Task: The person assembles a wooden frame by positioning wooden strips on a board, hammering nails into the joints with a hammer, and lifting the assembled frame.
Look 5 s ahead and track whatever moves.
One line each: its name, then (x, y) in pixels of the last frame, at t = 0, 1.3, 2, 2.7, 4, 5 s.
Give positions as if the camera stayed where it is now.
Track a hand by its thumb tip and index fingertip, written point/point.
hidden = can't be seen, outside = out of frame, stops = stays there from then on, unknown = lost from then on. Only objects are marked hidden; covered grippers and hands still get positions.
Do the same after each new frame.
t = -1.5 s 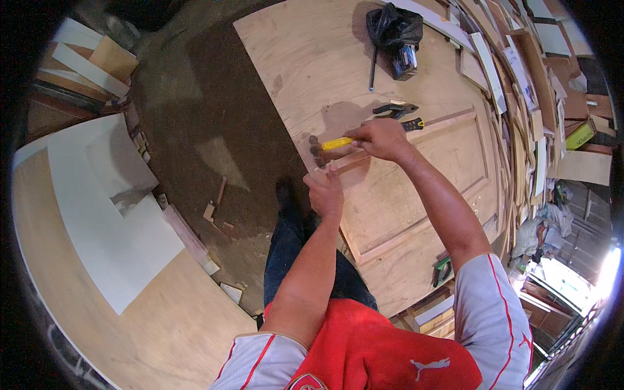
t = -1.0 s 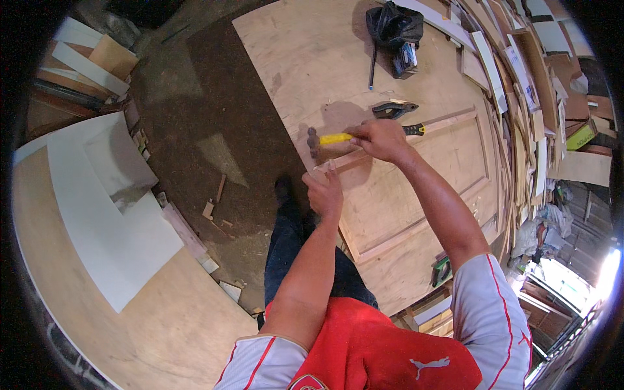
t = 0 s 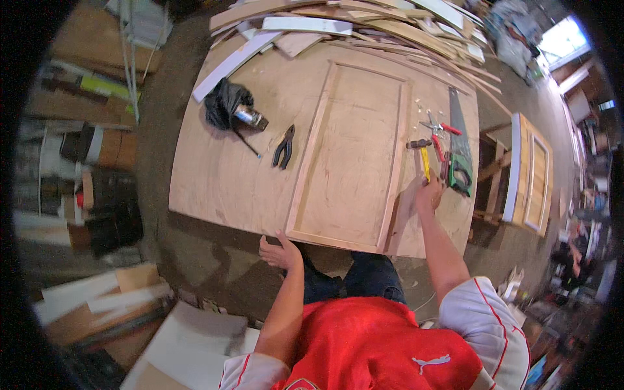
yellow-handled hammer: (426, 166) (426, 180) stops
wooden frame: (353, 151) (353, 143) (364, 142) stops
left hand: (278, 233)/(261, 242) (304, 214)/(296, 206) (245, 147)/(241, 144) (226, 130)/(213, 121) (218, 109)/(219, 111) (328, 214)/(340, 213)
right hand: (428, 181)/(433, 169) (392, 225)/(398, 220) (277, 164)/(279, 155) (238, 117)/(241, 108) (221, 118)/(225, 118) (299, 236)/(302, 237)

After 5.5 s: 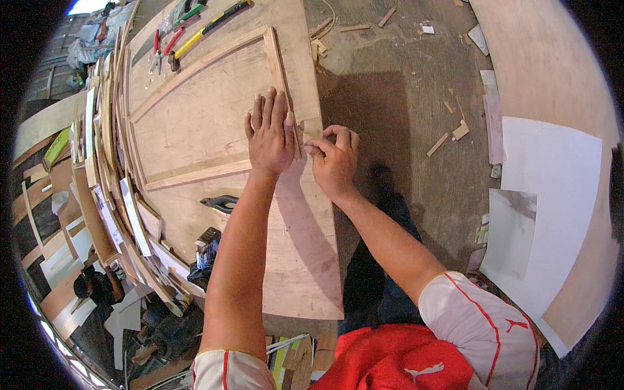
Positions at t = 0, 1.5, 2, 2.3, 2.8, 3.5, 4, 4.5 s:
yellow-handled hammer: (205, 31) (205, 31) (205, 31) (205, 31) (207, 36) (362, 167) (349, 174) (350, 171)
left hand: (289, 120)/(280, 94) (294, 116)/(282, 91) (294, 118)/(280, 93) (298, 123)/(284, 97) (304, 124)/(291, 97) (293, 116)/(283, 89) (290, 115)/(281, 90) (287, 114)/(282, 91)
right hand: (312, 149)/(312, 144) (309, 154)/(315, 143) (290, 97)/(295, 81) (242, 50)/(242, 34) (229, 27)/(228, 23) (365, 204)/(374, 181) (356, 206)/(364, 182) (357, 204)/(366, 180)

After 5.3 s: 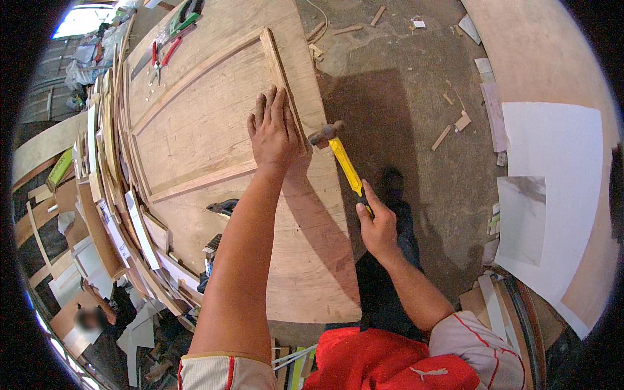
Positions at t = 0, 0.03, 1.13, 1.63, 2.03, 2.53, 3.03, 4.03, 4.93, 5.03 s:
yellow-handled hammer: (349, 170) (350, 169) (352, 175) (343, 180) (344, 179) (340, 180) (351, 178) (337, 182) (345, 183) (337, 187)
right hand: (358, 205)/(367, 179) (357, 206)/(365, 180) (350, 211)/(361, 190) (346, 216)/(356, 192) (346, 214)/(358, 192) (347, 218)/(358, 194) (350, 217)/(363, 194) (342, 221)/(352, 197) (342, 227)/(354, 197) (340, 229)/(349, 200)

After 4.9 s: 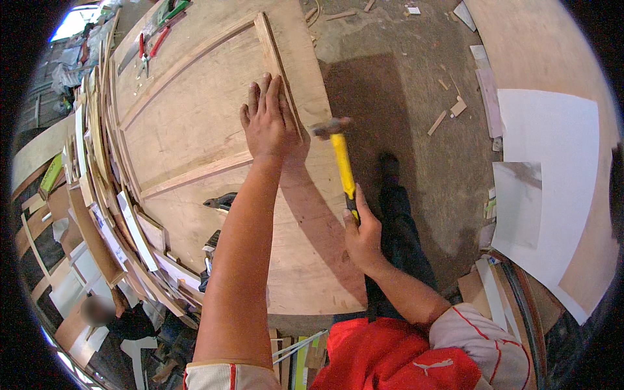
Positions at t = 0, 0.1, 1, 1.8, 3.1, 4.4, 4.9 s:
yellow-handled hammer: (346, 171) (337, 175) (349, 85) (200, 111) (203, 105) stops
wooden frame: (203, 109) (204, 109) (200, 112) (202, 121) (221, 115) (215, 116) (197, 118)
black pliers: (220, 202) (220, 202) (220, 202) (220, 202) (220, 202) (205, 206) (222, 207)
left hand: (283, 102)/(276, 77) (284, 101)/(277, 77) (293, 103)/(282, 77) (314, 113)/(307, 90) (294, 149)/(291, 165) (218, 177)/(209, 197) (260, 246)/(264, 282)
right hand: (346, 216)/(358, 185) (344, 218)/(353, 188) (374, 130)/(379, 107) (239, 90)/(228, 89) (265, 33)/(260, 29) (208, 50)/(199, 48) (243, 185)/(227, 206)

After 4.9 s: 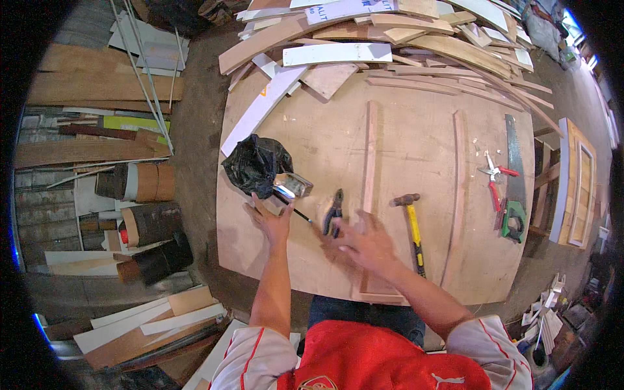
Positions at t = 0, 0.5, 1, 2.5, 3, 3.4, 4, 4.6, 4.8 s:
yellow-handled hammer: (415, 234) (415, 234) (415, 234) (415, 234) (438, 235) (485, 260) stops
wooden frame: (413, 205) (413, 205) (413, 205) (404, 210) (407, 210) (410, 212) (402, 208) (372, 225) (358, 226)
black plastic bag: (255, 164) (277, 131) (284, 107) stops
small shiny box: (292, 187) (300, 175) (306, 142) stops
left hand: (287, 202)/(253, 195) (290, 169)/(280, 144) (299, 177)/(288, 150) (351, 289)/(340, 268) (359, 296)/(351, 274) (353, 295)/(355, 281) (340, 288)/(343, 278) (279, 239)/(286, 234) (268, 222)/(277, 219)
right hand: (346, 246)/(335, 229) (308, 184)/(304, 166) (332, 180)/(357, 162) (450, 267)/(457, 266) (427, 251)/(437, 247) (473, 270)/(479, 272) (431, 273)/(438, 273) (358, 286)/(377, 274) (336, 283)/(354, 271)

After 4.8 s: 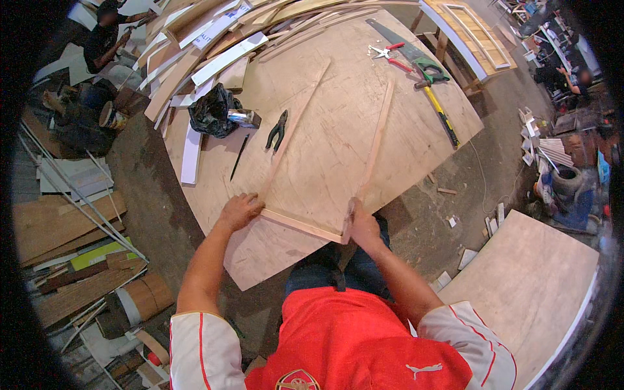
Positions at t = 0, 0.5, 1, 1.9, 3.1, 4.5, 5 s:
wooden frame: (327, 158) (327, 158) (329, 155) (318, 166) (333, 155) (344, 146) (322, 151)
left hand: (256, 213)/(262, 206) (276, 221)/(256, 209) (307, 232)/(283, 232) (306, 233)/(283, 229) (293, 247)/(287, 245) (330, 142)/(314, 126) (334, 133)/(319, 119)
right hand: (349, 218)/(354, 198) (356, 197)/(352, 178) (357, 198)/(349, 187) (316, 122)/(306, 110) (378, 189)/(370, 179) (349, 122)/(348, 110) (303, 73)/(300, 58)

